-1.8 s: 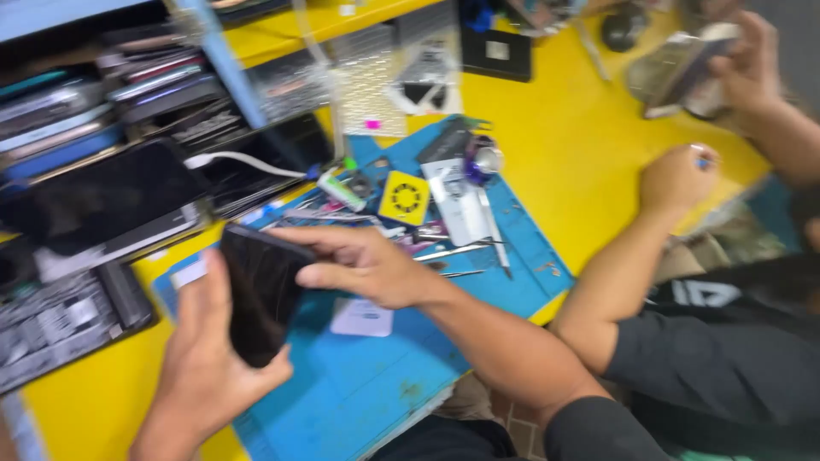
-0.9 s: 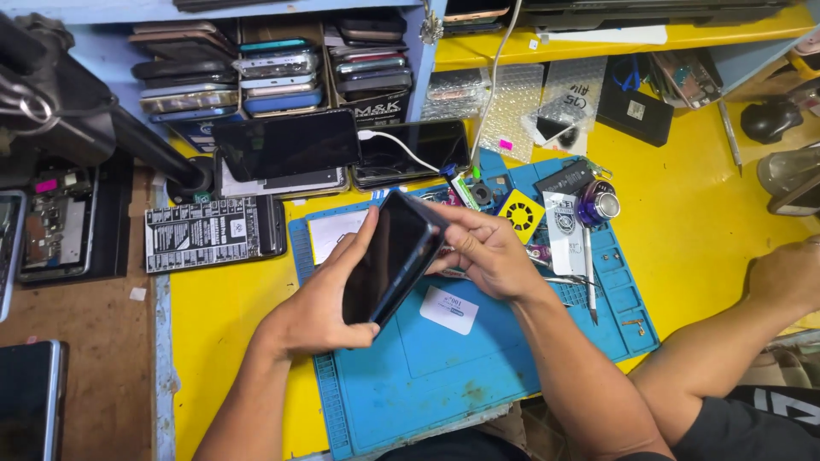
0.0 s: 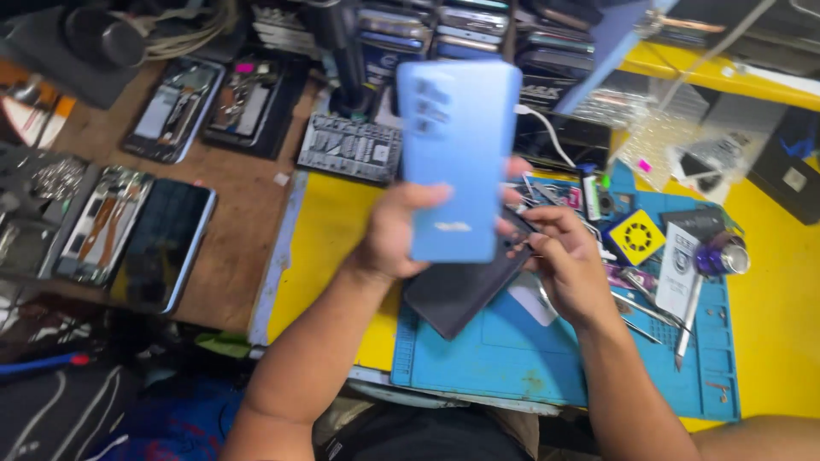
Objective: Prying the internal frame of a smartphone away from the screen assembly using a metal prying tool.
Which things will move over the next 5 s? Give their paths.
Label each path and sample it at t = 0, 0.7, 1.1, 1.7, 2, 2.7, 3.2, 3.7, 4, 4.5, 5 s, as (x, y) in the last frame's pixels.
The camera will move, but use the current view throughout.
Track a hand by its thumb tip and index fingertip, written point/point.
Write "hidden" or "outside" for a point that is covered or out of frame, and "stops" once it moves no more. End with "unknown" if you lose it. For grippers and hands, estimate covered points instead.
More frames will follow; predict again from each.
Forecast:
blue smartphone body: (456, 160) (490, 190) (456, 188) (484, 197) (496, 198) (500, 203) (497, 205) (494, 215) (476, 211) (483, 212) (482, 239)
black phone case: (464, 284) (303, 227) stops
phone back cover, blue outside and grey inside: (456, 160) (490, 190) (460, 189) (487, 198) (500, 199) (503, 204) (499, 205) (496, 215) (479, 212) (483, 212) (482, 239)
left hand: (450, 198)/(492, 152) (445, 162)/(532, 175) (450, 179)/(459, 156) (485, 217)/(475, 163) (491, 232)/(489, 167) (520, 249)/(476, 153) (521, 245)/(479, 151) (511, 243)/(472, 160) (505, 226)/(475, 176) (489, 200)/(486, 191) (500, 232)/(489, 224)
right hand: (537, 233)/(531, 213) (482, 241)/(482, 225) (479, 275)/(486, 240) (479, 280)/(487, 243) (483, 282)/(493, 245) (491, 279)/(493, 245) (493, 280)/(494, 246) (500, 276)/(497, 247) (550, 241)/(545, 230) (662, 258)/(657, 256) (629, 307)/(624, 293)

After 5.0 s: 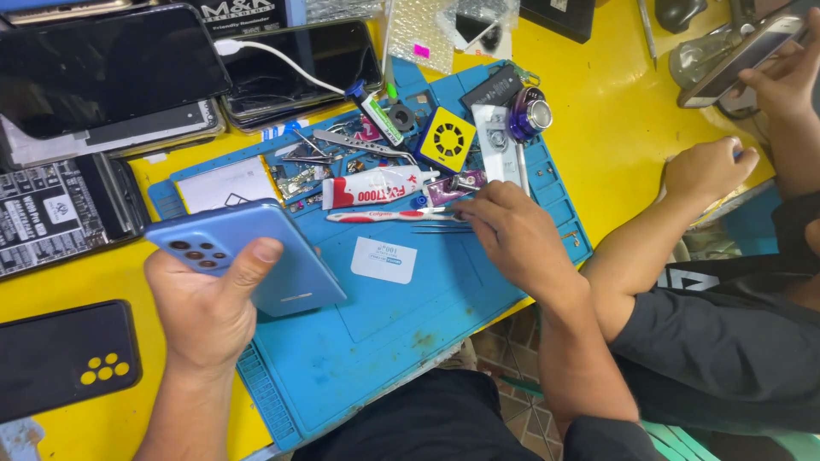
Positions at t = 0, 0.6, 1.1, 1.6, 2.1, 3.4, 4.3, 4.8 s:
blue smartphone body: (256, 259) (305, 285) (329, 281) (347, 295) (351, 293) (360, 293) (307, 321) (300, 366)
phone back cover, blue outside and grey inside: (256, 259) hidden hidden hidden hidden hidden (307, 328) (300, 369)
thin metal prying tool: (448, 232) (448, 232) (488, 223) (461, 265) (511, 337) (489, 339) (499, 283) (442, 302)
left hand: (272, 239)/(257, 231) (350, 303)/(335, 278) (364, 300)/(353, 273) (375, 309)/(352, 290) (376, 300)/(350, 288) (382, 300)/(345, 293) (254, 351)/(210, 346) (282, 389)/(263, 380)
right hand: (466, 220)/(458, 206) (495, 231)/(484, 215) (506, 237)/(503, 226) (435, 275)/(430, 269) (437, 311)/(470, 301) (416, 307)/(443, 299) (441, 295)/(450, 288) (408, 315)/(422, 305)

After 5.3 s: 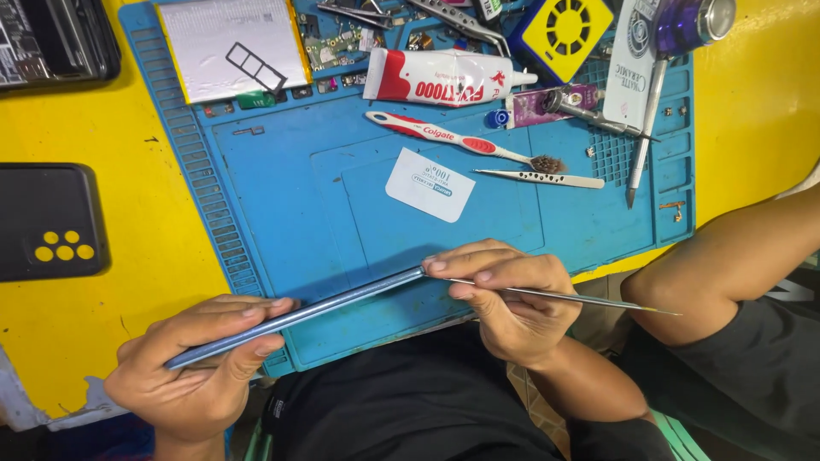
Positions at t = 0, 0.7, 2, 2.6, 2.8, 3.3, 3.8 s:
blue smartphone body: (301, 315) (299, 316) (324, 274) (336, 271) (338, 266) (332, 277) (331, 281)
phone back cover, blue outside and grey inside: (301, 319) (299, 320) (324, 281) (346, 279) (358, 280) (394, 302) (391, 310)
thin metal prying tool: (564, 297) (565, 311) (569, 241) (568, 219) (568, 236) (582, 285) (524, 324)
left hand: (283, 337)/(259, 321) (284, 334)/(258, 324) (326, 275)/(306, 272) (422, 278)/(436, 288) (418, 272)/(429, 287) (423, 301)/(428, 312) (401, 299)/(421, 322)
right hand: (452, 291)/(477, 282) (444, 288)/(468, 282) (467, 289)/(483, 275) (474, 283)/(483, 271) (483, 284)/(496, 272) (512, 298)/(522, 288) (452, 308)/(463, 303)

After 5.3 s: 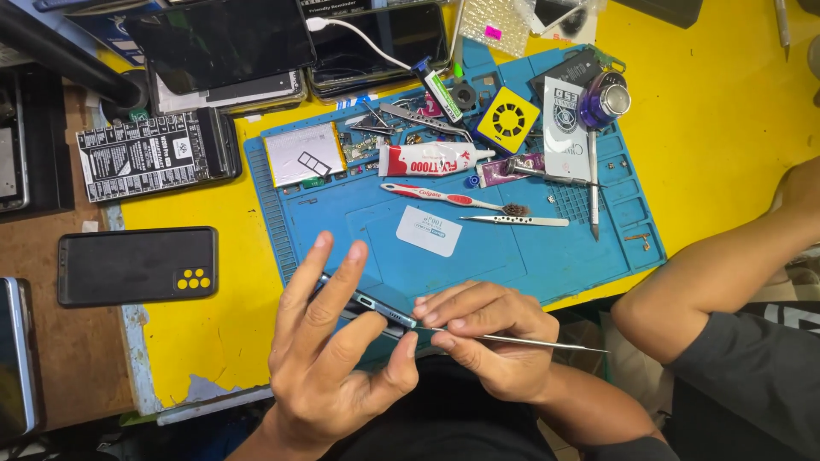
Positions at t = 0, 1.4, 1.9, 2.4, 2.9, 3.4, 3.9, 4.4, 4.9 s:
blue smartphone body: (368, 303) (390, 257) (412, 239) (437, 242) (460, 228) (459, 256) (334, 227) (305, 180) (287, 181)
phone back cover, blue outside and grey inside: (361, 320) (340, 326) (305, 349) (322, 350) (255, 353) (140, 265) (146, 262) stops
thin metal prying tool: (515, 339) (473, 300) (488, 274) (526, 254) (561, 236) (566, 230) (433, 183) (490, 186) (490, 186)
straight perforated metal tweezers: (516, 220) (516, 220) (516, 220) (516, 220) (516, 220) (516, 220) (516, 220) (481, 212) (462, 236)
left hand: (410, 333)/(380, 324) (355, 388)/(342, 351) (315, 392)/(278, 349) (290, 412)/(272, 355) (222, 411)/(208, 366) (100, 319)/(94, 276) (319, 217)/(370, 195) (243, 154)/(335, 129) (228, 166)/(318, 138)
right hand: (437, 344)/(453, 329) (414, 277)/(454, 288) (441, 257)/(440, 231) (467, 241)/(470, 245) (501, 222)/(502, 233) (499, 235)/(485, 218) (381, 200)/(380, 188) (473, 210)/(470, 192) (451, 244)/(442, 227)

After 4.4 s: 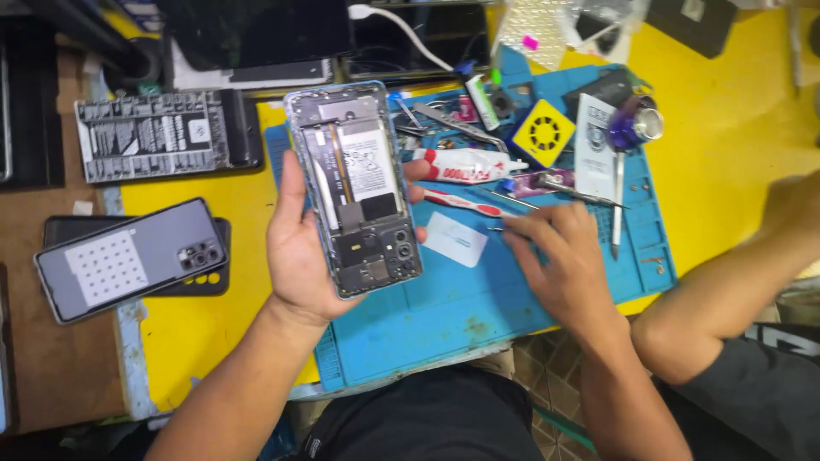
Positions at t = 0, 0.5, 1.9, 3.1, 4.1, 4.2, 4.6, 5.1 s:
blue smartphone body: (355, 188) (332, 187) (327, 187) (337, 188) (337, 187) (337, 187) (335, 187) (344, 190)
straight perforated metal tweezers: (515, 230) (490, 252) (420, 273) (421, 279) (445, 286) (437, 279) (442, 280) (435, 277)
left hand: (291, 154)/(394, 138) (268, 165)/(372, 144) (259, 177)/(372, 154) (269, 176)/(379, 155) (274, 178)/(386, 162) (274, 178)/(387, 164) (273, 178)/(385, 164) (281, 172)/(385, 155)
right hand: (510, 229)/(510, 211) (487, 263)/(480, 244) (424, 291)/(415, 264) (431, 281)/(418, 272) (417, 297)/(426, 282) (419, 288)/(418, 278) (417, 293)/(421, 277) (422, 284)/(419, 271)

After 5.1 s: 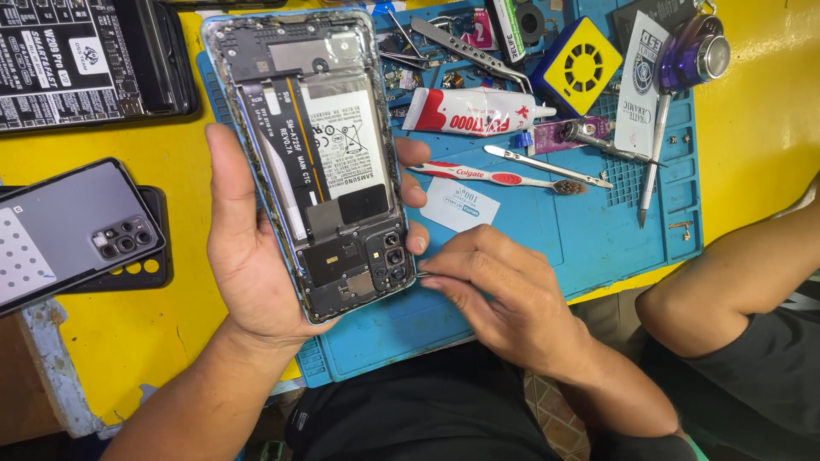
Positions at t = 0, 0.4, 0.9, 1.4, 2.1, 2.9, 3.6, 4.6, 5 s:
blue smartphone body: (318, 164) (338, 171) (343, 174) (284, 172) (328, 173) (337, 175) (351, 182) (357, 187) (359, 193)
straight perforated metal tweezers: (446, 277) (458, 287) (455, 287) (460, 277) (447, 278) (467, 290) (474, 295) (477, 299) (461, 293)
left hand: (214, 139)/(377, 110) (237, 135)/(403, 116) (242, 136)/(410, 118) (168, 208)/(369, 140) (224, 140)/(396, 130) (236, 137)/(408, 123) (254, 139)/(416, 126) (259, 143)/(418, 134) (259, 145)/(420, 135)
right hand: (428, 283)/(424, 268) (428, 297)/(432, 280) (431, 297)/(430, 282) (429, 287)/(434, 267) (444, 284)/(427, 268) (439, 298)/(432, 274) (439, 307)/(438, 288) (435, 317)/(443, 286) (447, 300)/(435, 283)

